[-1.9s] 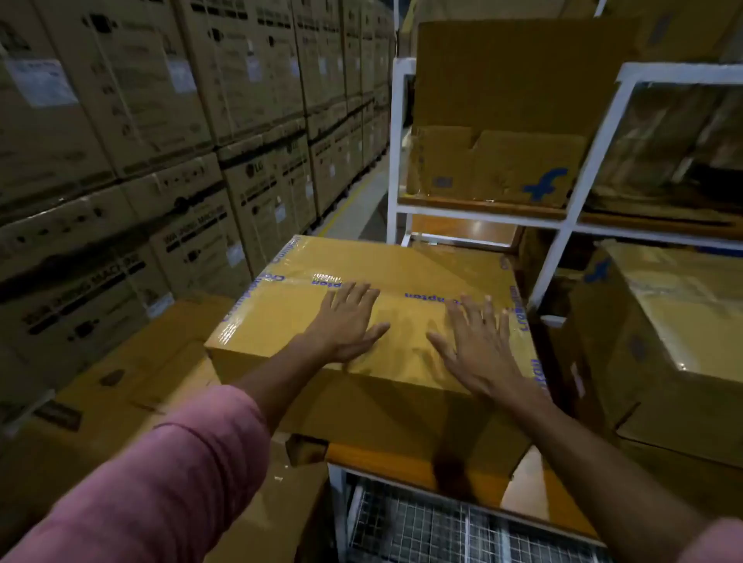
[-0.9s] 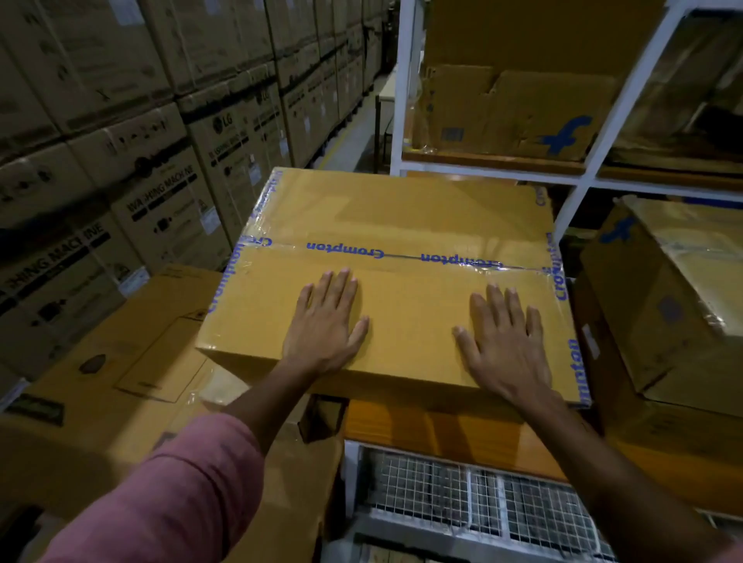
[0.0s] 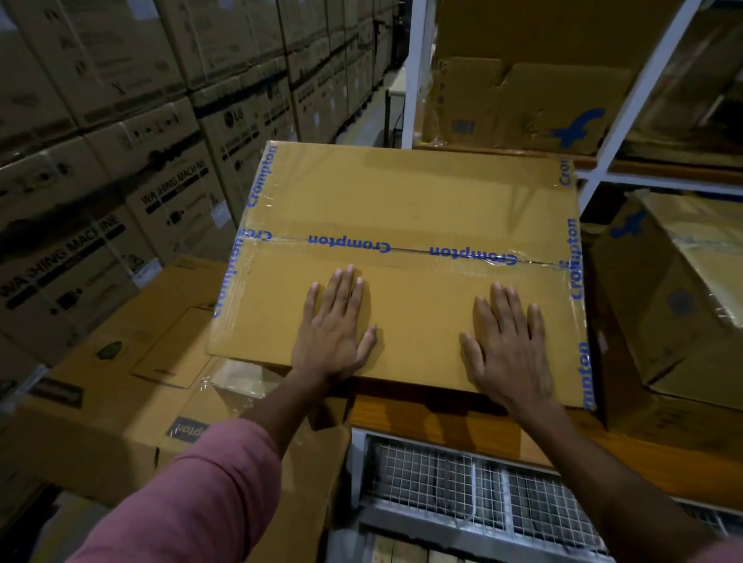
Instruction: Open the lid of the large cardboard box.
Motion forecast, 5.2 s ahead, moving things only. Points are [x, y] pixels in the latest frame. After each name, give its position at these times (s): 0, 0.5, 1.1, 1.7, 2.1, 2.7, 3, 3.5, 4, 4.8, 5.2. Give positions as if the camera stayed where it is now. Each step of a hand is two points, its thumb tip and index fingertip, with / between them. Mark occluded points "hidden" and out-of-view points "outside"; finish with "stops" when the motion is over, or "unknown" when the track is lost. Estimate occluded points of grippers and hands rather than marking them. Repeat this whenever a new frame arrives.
large Crompton cardboard box: [406, 269] [409, 284] [412, 245] [417, 259] [414, 281] [419, 286] [425, 311] [404, 337] [396, 348] [393, 320] [395, 316]
left hand: [370, 326]/[354, 279] [364, 360]/[346, 306] [377, 316]/[357, 278] [379, 282]/[362, 237] [381, 176]/[348, 206] [361, 235]/[346, 205] [343, 318]/[329, 261] [349, 356]/[333, 309] [355, 331]/[337, 310] [356, 311]/[345, 294] [353, 313]/[341, 298]
right hand: [470, 335]/[487, 299] [471, 371]/[492, 331] [458, 326]/[479, 294] [464, 311]/[474, 283] [513, 162]/[520, 161] [516, 249]/[531, 221] [524, 348]/[553, 295] [484, 393]/[506, 352] [435, 360]/[441, 337] [426, 331]/[434, 311] [408, 319]/[422, 304]

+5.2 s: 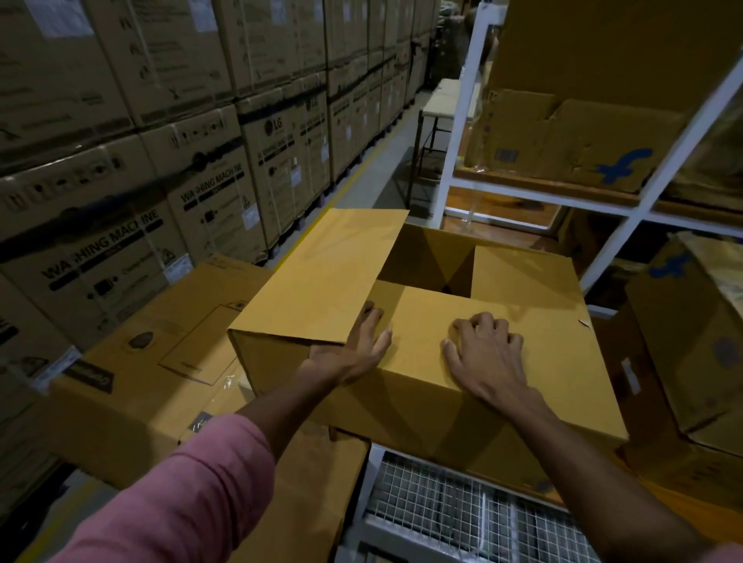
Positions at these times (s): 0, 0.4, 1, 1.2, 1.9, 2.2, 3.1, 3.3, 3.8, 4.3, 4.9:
large Crompton cardboard box: [432, 337] [429, 332] [420, 323] [422, 326] [460, 352] [453, 382] [404, 356] [395, 362] [392, 364] [386, 359] [375, 358]
left hand: [391, 329]/[377, 312] [349, 305]/[337, 283] [323, 289]/[300, 277] [324, 291]/[304, 274] [436, 207]/[404, 241] [416, 348]/[396, 352] [370, 394]/[365, 372] [385, 381]/[358, 381] [470, 314]/[463, 311] [460, 389]/[446, 391] [447, 411]/[420, 391]
right hand: [445, 341]/[458, 327] [380, 319]/[387, 300] [366, 304]/[374, 290] [385, 298]/[394, 287] [504, 252]/[502, 264] [492, 383]/[476, 357] [447, 425]/[441, 401] [433, 422]/[429, 391] [473, 434]/[462, 419] [527, 385]/[544, 347] [541, 408]/[570, 368]

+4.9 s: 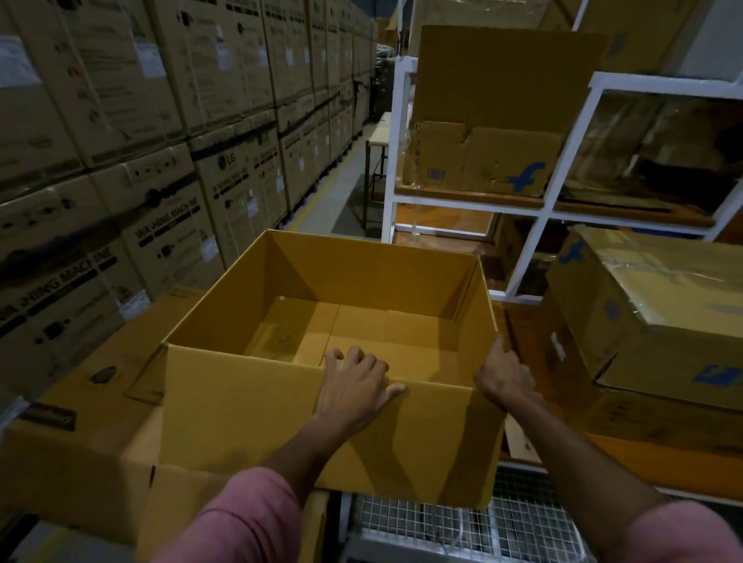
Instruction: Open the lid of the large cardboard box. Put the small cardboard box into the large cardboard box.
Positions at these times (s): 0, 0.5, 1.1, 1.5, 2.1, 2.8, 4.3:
small Flipkart cardboard box: [656, 313] [656, 313] [656, 313] [656, 313] [656, 313] [722, 319] outside
left hand: [402, 381]/[380, 372] [410, 386]/[399, 371] [426, 394]/[408, 381] [490, 368]/[468, 340] [650, 302]/[630, 267] [692, 274]/[649, 257] [671, 228]/[659, 174]
right hand: [480, 371]/[499, 336] [486, 368]/[499, 347] [507, 375]/[521, 337] [512, 357]/[529, 330] [660, 279]/[661, 262] [742, 286]/outside outside

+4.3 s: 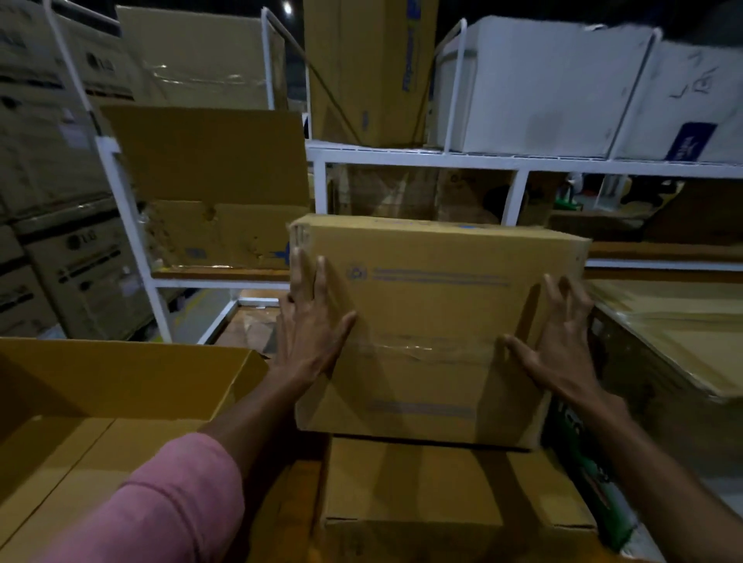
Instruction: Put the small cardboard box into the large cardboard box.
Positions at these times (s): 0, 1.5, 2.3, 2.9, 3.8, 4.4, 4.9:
small Flipkart cardboard box: [430, 331] [427, 436] [426, 431] [431, 417] [404, 374] [65, 389] outside
left hand: [356, 310]/[318, 254] [384, 468]/[361, 427] [421, 430]/[414, 400] [358, 383]/[332, 359] [314, 326]/[289, 302] outside outside
right hand: [504, 341]/[552, 275] [452, 454]/[456, 433] [417, 396]/[409, 393] [458, 377]/[466, 363] [455, 325]/[477, 312] [149, 320]/[225, 299] [64, 341]/[135, 338]

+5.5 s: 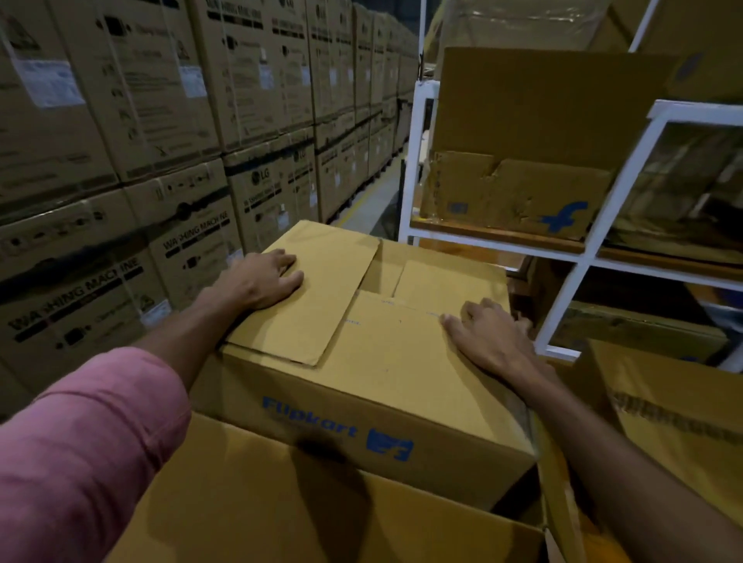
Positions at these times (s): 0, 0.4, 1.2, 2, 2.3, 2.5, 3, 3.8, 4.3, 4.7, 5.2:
small Flipkart cardboard box: [377, 354] [376, 378] [390, 380] [374, 381] [368, 376] [369, 374] [359, 366] [351, 371] [357, 382] [357, 388] [370, 383]
left hand: [302, 270]/[294, 254] [308, 334]/[299, 319] [323, 347]/[311, 328] [317, 352]/[301, 332] [369, 383]/[360, 345] [348, 377]/[356, 345] [307, 330]/[301, 304] [328, 306]/[320, 317] [325, 391]/[324, 381] [318, 419]/[315, 405] [456, 414]/[456, 386]
right hand: [446, 310]/[462, 322] [435, 369]/[449, 364] [448, 373]/[458, 365] [435, 380]/[444, 365] [385, 387]/[384, 366] [353, 388]/[353, 354] [287, 381]/[290, 374] [366, 315]/[364, 322] [360, 439]/[338, 419] [357, 429]/[370, 429] [457, 364]/[466, 354]

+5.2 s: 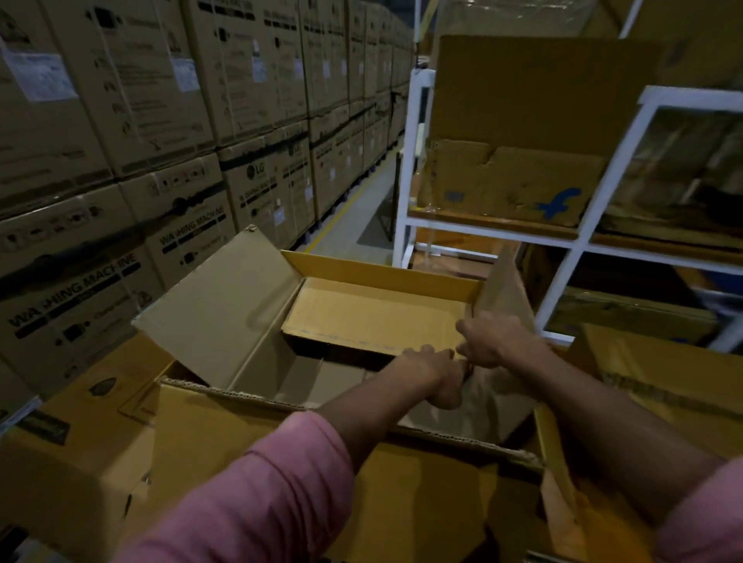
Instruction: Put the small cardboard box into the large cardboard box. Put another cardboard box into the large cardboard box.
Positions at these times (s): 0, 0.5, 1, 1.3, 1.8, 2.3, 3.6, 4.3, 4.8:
small Flipkart cardboard box: [371, 366] [371, 370] [363, 382] [360, 383] [376, 382] [384, 394] [313, 348] stops
flat cardboard box with printed tape: [662, 400] [662, 400] [662, 400] [662, 400] [662, 400] [662, 400] [662, 400] outside outside
left hand: [455, 393]/[455, 367] [497, 420]/[512, 388] [416, 386]/[404, 394] [394, 359]/[380, 358] [401, 287]/[395, 255] [392, 297]/[394, 263] [690, 376]/[654, 336] [666, 376]/[623, 347] [668, 371]/[622, 341]
right hand: [455, 346]/[464, 337] [508, 374]/[503, 367] [422, 405]/[422, 404] [410, 353]/[408, 308] [421, 293]/[427, 258] [417, 294]/[422, 262] [699, 367]/[699, 344] outside outside

